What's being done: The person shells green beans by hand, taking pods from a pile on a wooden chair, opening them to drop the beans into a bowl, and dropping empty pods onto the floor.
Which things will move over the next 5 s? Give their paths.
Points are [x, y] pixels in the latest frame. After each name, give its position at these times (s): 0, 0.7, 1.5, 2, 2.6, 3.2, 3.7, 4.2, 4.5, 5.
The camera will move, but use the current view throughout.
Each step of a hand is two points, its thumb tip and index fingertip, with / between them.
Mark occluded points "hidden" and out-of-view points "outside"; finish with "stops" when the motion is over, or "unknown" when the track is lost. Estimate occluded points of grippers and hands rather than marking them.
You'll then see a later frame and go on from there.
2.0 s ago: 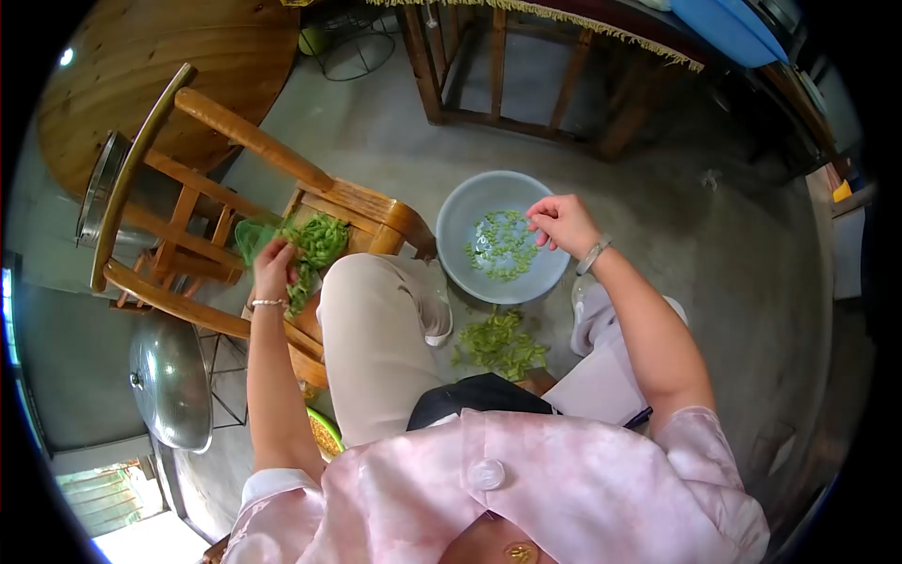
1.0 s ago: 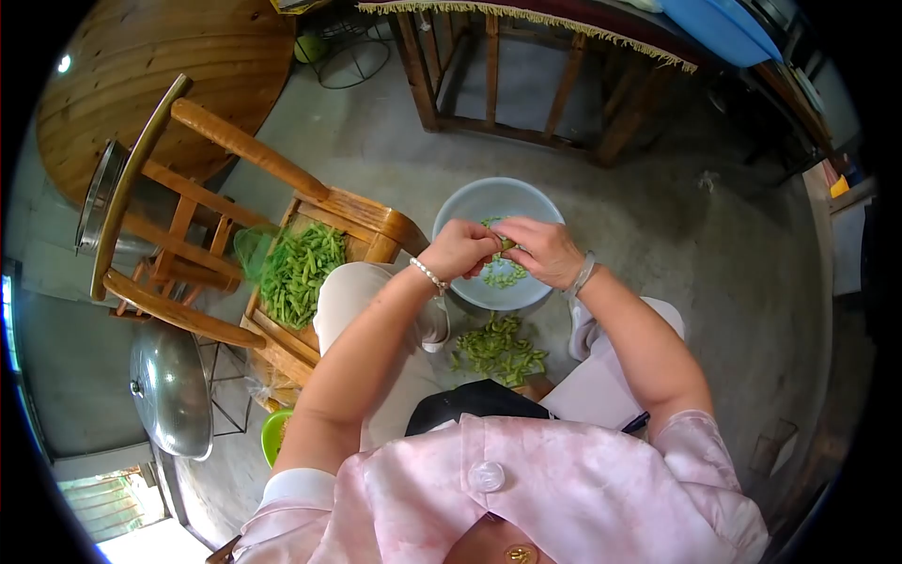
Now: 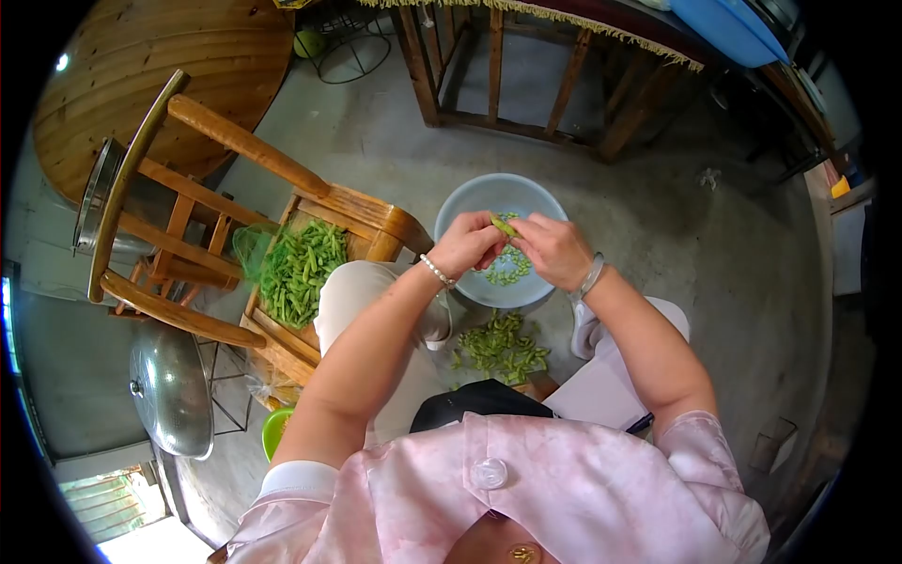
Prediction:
green bean pod: [503, 227] [501, 230] [509, 234] [512, 227] [521, 244] [493, 218] [503, 224] [502, 219] [504, 221] [496, 223]
left hand: [504, 232]/[505, 240] [498, 234]/[500, 238] [501, 237]/[502, 241] [498, 215]/[498, 233] [506, 224]/[506, 240] [490, 219]/[487, 233] [495, 227]/[495, 238] [493, 222]/[497, 231] [490, 220]/[494, 229] [502, 229]/[499, 229]
right hand: [518, 242]/[516, 229] [510, 238]/[510, 235] [516, 225]/[517, 246] [518, 219]/[519, 240] [512, 216]/[519, 237] [526, 214]/[518, 213] [516, 230]/[514, 223] [524, 218]/[515, 213] stops

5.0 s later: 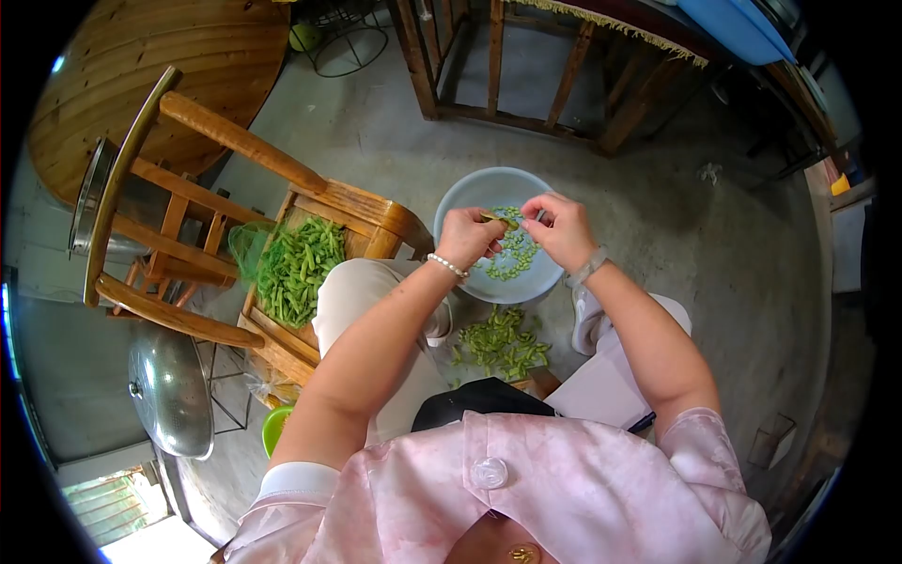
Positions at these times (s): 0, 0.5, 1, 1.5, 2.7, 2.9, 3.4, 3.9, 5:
green bean pod: [499, 220] [505, 223] [513, 222] [515, 303] hidden hidden hidden hidden hidden
green bean pod: hidden hidden hidden hidden hidden hidden [391, 206] [503, 227] [509, 222]
left hand: [505, 227]/[502, 226] [511, 228]/[510, 233] [509, 226]/[512, 229] [506, 301]/[507, 296] [300, 268]/[296, 269] [300, 275]/[295, 274] [390, 216]/[392, 212] [507, 232]/[503, 236] [504, 225]/[504, 228]
right hand: [527, 222]/[522, 209] [516, 233]/[517, 227] [527, 225]/[525, 221] [529, 219]/[522, 219] [531, 226]/[525, 226] [530, 227]/[524, 229] [522, 232]/[518, 231] [512, 252]/[513, 237] [514, 230]/[505, 222]

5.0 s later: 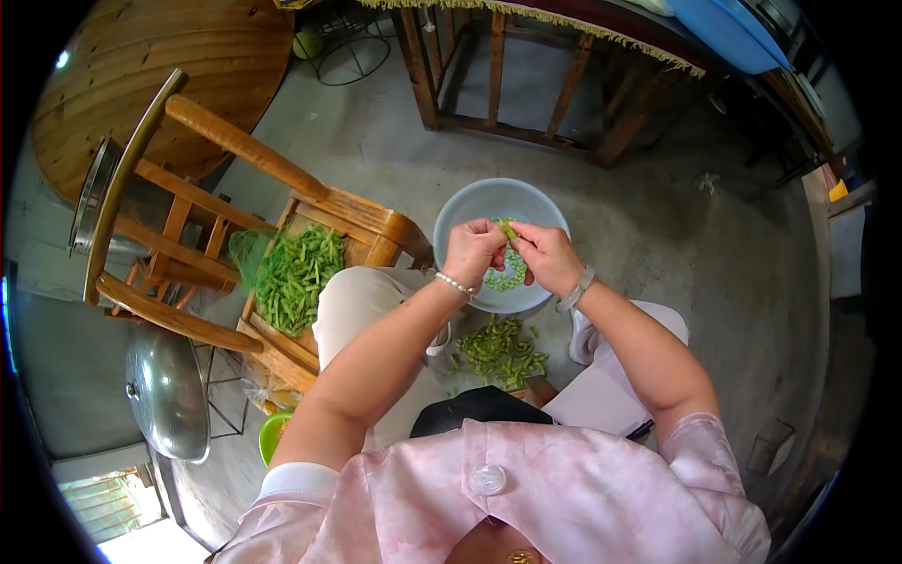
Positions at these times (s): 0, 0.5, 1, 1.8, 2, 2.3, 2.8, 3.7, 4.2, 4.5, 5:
left hand: [502, 235]/[502, 238] [504, 230]/[507, 231] [507, 223]/[513, 238] [512, 220]/[512, 235] [514, 227]/[517, 240] [513, 232]/[516, 243] [499, 236]/[499, 247] [512, 220]/[517, 223] [513, 224]/[516, 226] [518, 229]/[519, 240] [509, 236]/[512, 243]
right hand: [513, 240]/[503, 232] [516, 233]/[503, 220] [524, 238]/[511, 216] [526, 233]/[520, 223] [528, 236]/[523, 222] [527, 236]/[522, 223] [511, 247]/[520, 243] [526, 230]/[520, 218] [528, 231]/[523, 220] [530, 235]/[528, 221] [521, 243]/[525, 235]

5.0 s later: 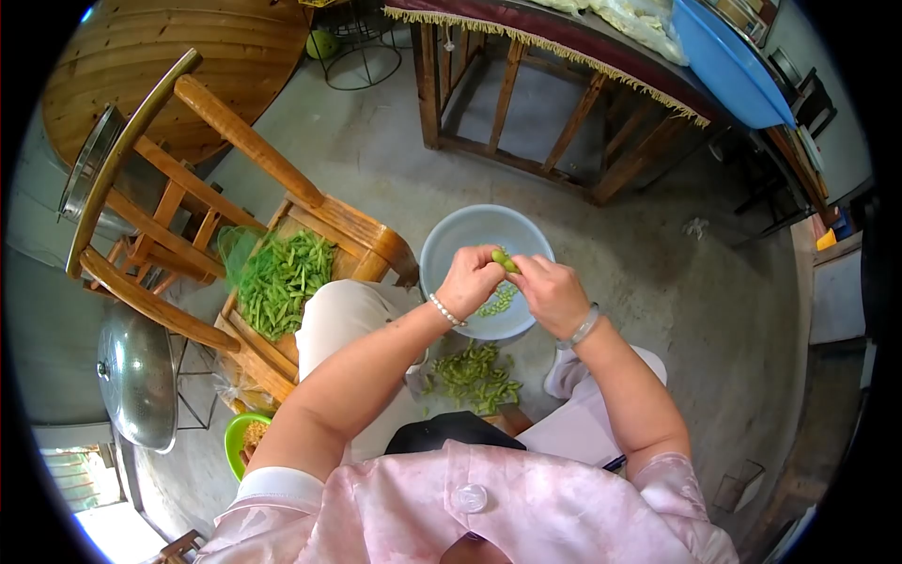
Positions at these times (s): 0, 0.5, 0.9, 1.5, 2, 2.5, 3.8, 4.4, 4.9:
green bean pod: [505, 261] [499, 262] [515, 265] [512, 259] [504, 251] [507, 258] [520, 266] [512, 262] [513, 278]
left hand: [503, 268]/[505, 276] [501, 271]/[499, 279] [507, 253]/[508, 265] [508, 258]/[510, 255] [497, 248]/[496, 247] [507, 261]/[507, 257] [508, 255]/[512, 249] [510, 261]/[507, 251] [505, 259]/[504, 252]
right hand: [514, 276]/[520, 269] [513, 267]/[512, 278] [522, 258]/[515, 278] [524, 260]/[511, 268] [535, 244]/[526, 247] [516, 264]/[518, 260] [521, 257]/[517, 251] [510, 273]/[513, 259] [512, 274]/[511, 265]

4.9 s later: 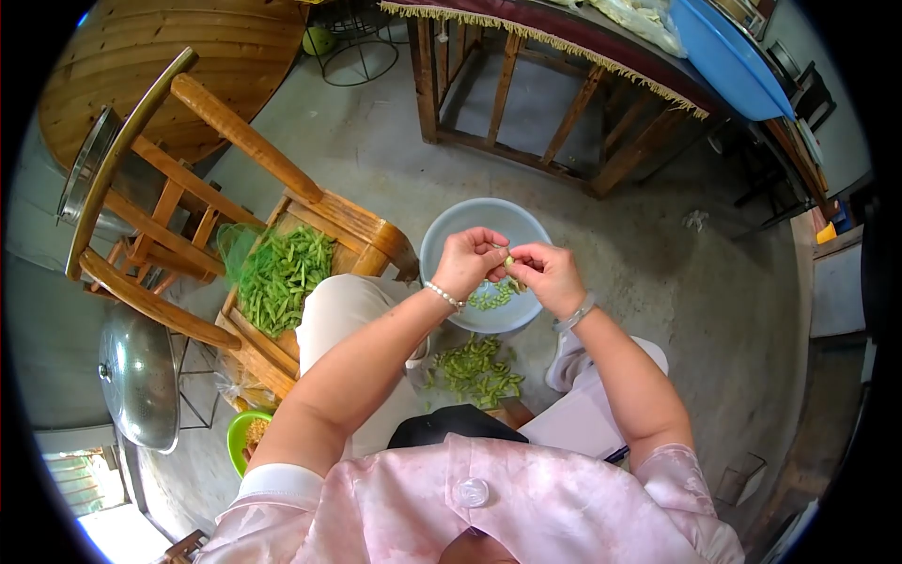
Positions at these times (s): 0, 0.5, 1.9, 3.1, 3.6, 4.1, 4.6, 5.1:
left hand: [505, 252]/[504, 245] [502, 259]/[500, 252] [314, 273]/[301, 276] [501, 270]/[499, 269] [500, 260]/[499, 269] [501, 265]/[501, 273] stops
right hand: [512, 266]/[510, 257] [511, 261]/[507, 257] [517, 265]/[514, 264] [515, 264]/[510, 255] [511, 271]/[507, 262] [513, 272]/[510, 260] [511, 275]/[515, 272] [508, 274]/[507, 276]

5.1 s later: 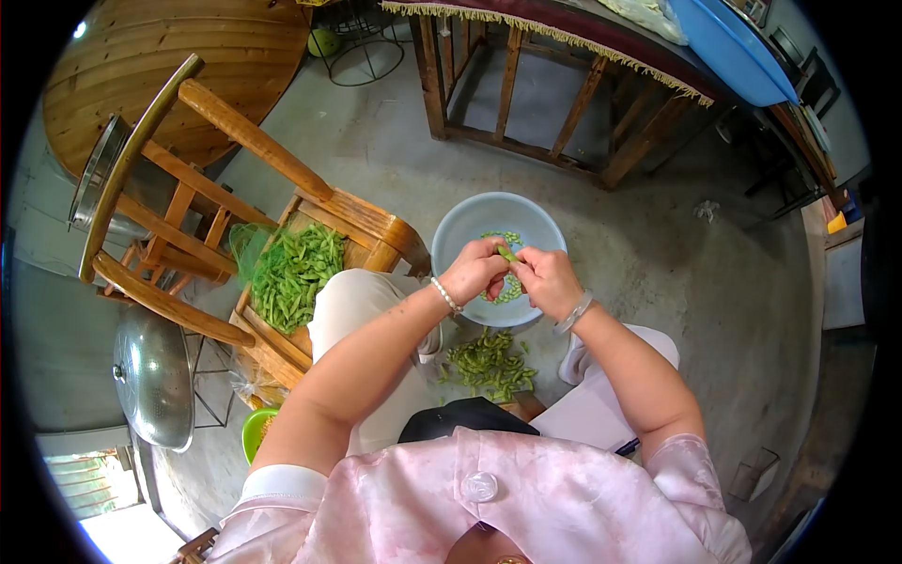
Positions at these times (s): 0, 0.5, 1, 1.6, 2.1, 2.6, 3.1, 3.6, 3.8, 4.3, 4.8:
green bean pod: [507, 255] [509, 255] [517, 251] [513, 264] [500, 249] [510, 264] [497, 252] [503, 259] [505, 258] [505, 252] [512, 304]
left hand: [507, 262]/[507, 265] [511, 261]/[509, 266] [511, 253]/[511, 262] [506, 254]/[506, 260] [499, 242]/[499, 245] [508, 252]/[507, 259] [494, 237]/[495, 243] [500, 242]/[498, 243] [503, 241]/[501, 243] [498, 235]/[497, 235] [513, 286]/[510, 290]
right hand: [516, 265]/[515, 267] [518, 254]/[520, 275] [526, 244]/[520, 266] [512, 250]/[516, 272] [523, 245]/[522, 249] [510, 263]/[509, 269] [530, 248]/[523, 248] [513, 262]/[519, 261] [513, 259]/[519, 254] [515, 258]/[516, 257] [535, 247]/[531, 242]

